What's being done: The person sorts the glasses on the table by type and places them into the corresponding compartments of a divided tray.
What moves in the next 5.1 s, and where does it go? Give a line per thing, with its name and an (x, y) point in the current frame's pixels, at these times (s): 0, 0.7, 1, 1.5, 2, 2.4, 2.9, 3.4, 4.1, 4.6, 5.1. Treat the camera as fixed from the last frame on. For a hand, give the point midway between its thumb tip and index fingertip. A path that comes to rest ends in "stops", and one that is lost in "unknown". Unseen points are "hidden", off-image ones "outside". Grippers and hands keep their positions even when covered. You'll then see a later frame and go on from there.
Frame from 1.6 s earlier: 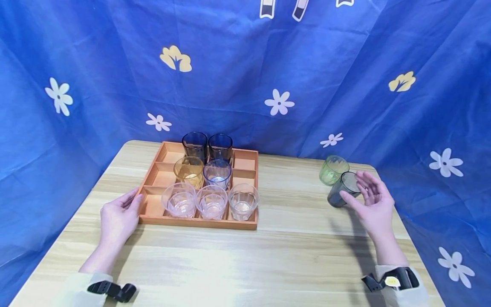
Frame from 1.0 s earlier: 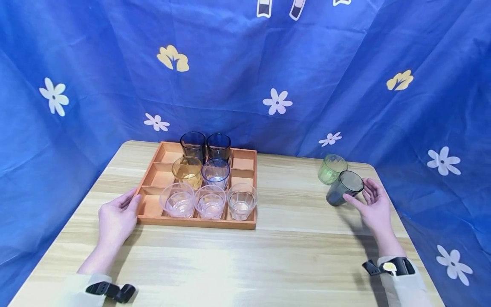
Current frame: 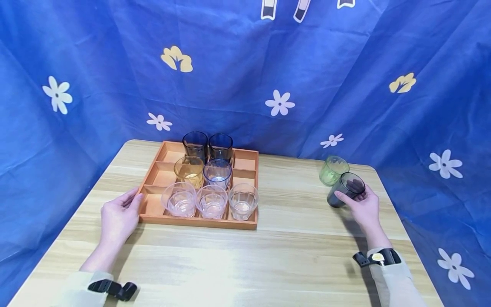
dark gray glass tumbler: (346, 189) (338, 183) (327, 176) (305, 162) (282, 154) (265, 148) (251, 147) (246, 152) stops
right hand: (331, 187) (324, 180) (313, 173) (292, 159) (267, 150) (250, 144) (235, 144) (230, 149) (230, 152) (236, 152) (257, 152)

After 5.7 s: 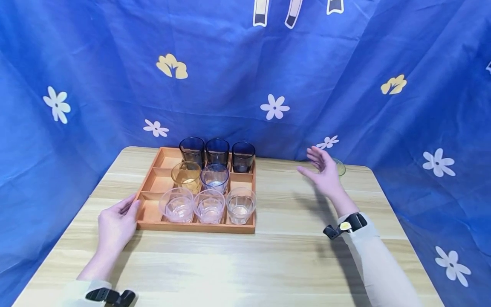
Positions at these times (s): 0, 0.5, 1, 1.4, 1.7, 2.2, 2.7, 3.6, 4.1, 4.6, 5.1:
green glass cup: (335, 170) (335, 170) (335, 170) (331, 172) (330, 171) (329, 167) (314, 160) (272, 164) (257, 169) (250, 172) (253, 172)
right hand: (293, 158) (324, 158) (330, 164) (324, 167) (320, 167) (318, 160) (300, 154) (256, 162) (240, 168) (234, 172) (236, 171)

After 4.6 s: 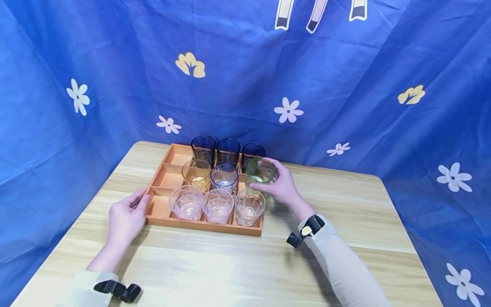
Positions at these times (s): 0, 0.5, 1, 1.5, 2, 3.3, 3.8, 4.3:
green glass cup: (261, 174) (264, 174) (258, 175) (255, 178) (255, 178) (254, 180) stops

